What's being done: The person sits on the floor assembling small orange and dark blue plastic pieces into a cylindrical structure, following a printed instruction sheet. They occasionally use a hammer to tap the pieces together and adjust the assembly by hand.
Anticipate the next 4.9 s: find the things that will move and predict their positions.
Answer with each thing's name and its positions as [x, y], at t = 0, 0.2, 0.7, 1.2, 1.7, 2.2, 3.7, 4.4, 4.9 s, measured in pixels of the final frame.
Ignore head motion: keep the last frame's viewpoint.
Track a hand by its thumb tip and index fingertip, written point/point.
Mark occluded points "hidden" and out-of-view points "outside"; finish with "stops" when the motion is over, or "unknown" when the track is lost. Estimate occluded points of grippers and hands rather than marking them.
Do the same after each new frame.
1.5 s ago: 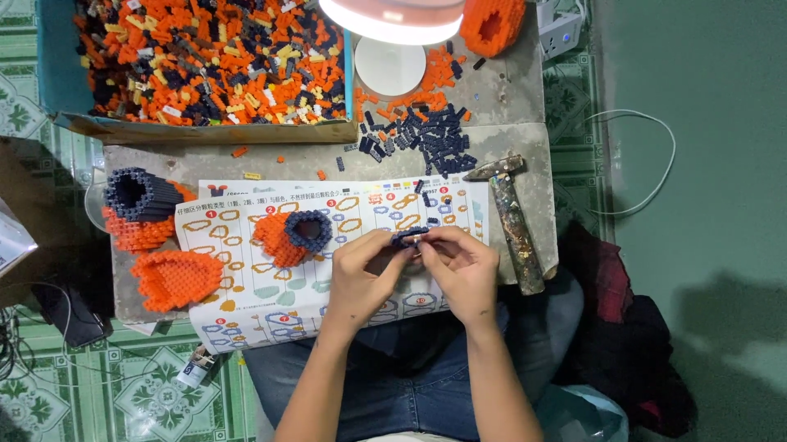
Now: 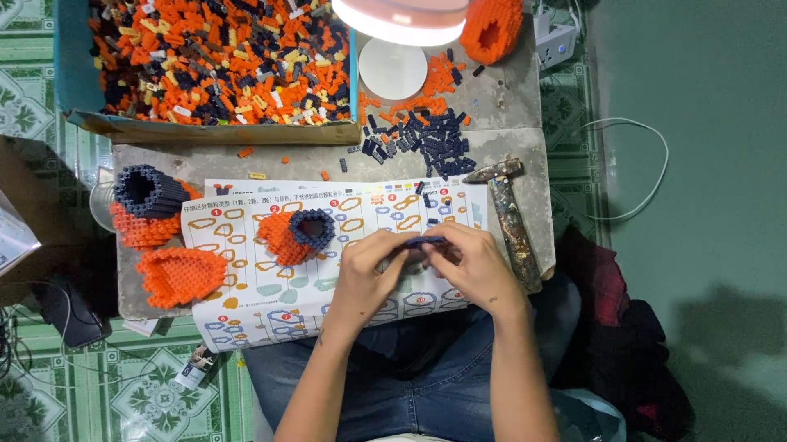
small dark blue brick assembly: [421, 241] [423, 245] [404, 222] [407, 225] [418, 237] [415, 229] [413, 233] [417, 234] [415, 239]
left hand: [408, 250]/[420, 238] [410, 248]/[418, 240] [400, 242]/[402, 229] [402, 245]/[402, 234] [402, 245]/[414, 241] [406, 243]/[406, 232] [401, 238]/[408, 235] [404, 241]/[407, 244] [403, 244]/[408, 248]
right hand: [431, 248]/[423, 239] [427, 259]/[423, 244] [418, 240]/[413, 223] [432, 225]/[425, 208] [424, 240]/[413, 230] [417, 245]/[413, 236] [418, 241]/[410, 237] [421, 244]/[404, 226] [419, 245]/[400, 227]

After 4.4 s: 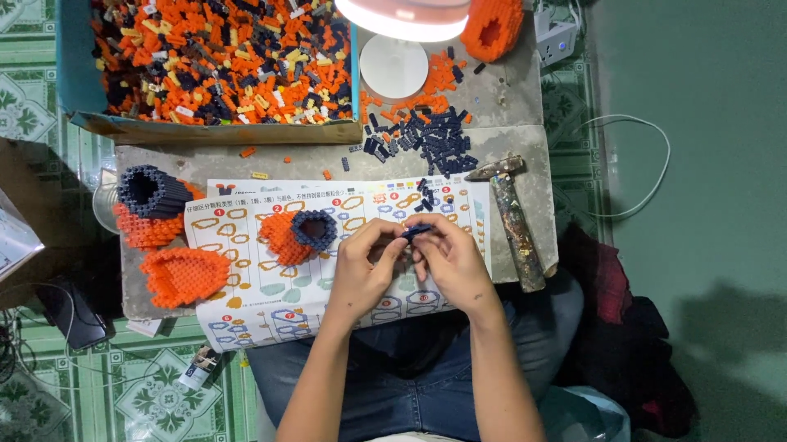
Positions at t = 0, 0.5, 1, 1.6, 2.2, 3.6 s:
small dark blue brick assembly: [417, 231] [415, 236] [412, 228] [409, 238] [403, 233] [427, 248]
left hand: [404, 238]/[407, 240] [402, 241]/[407, 244] [403, 244]/[401, 239] [405, 241]/[408, 239] [405, 240]/[407, 226] [410, 263]/[419, 258]
right hand: [421, 241]/[403, 223] [419, 242]/[400, 224] [441, 227]/[429, 202] [421, 237]/[414, 232] [414, 233]/[402, 223] [437, 234]/[426, 225]

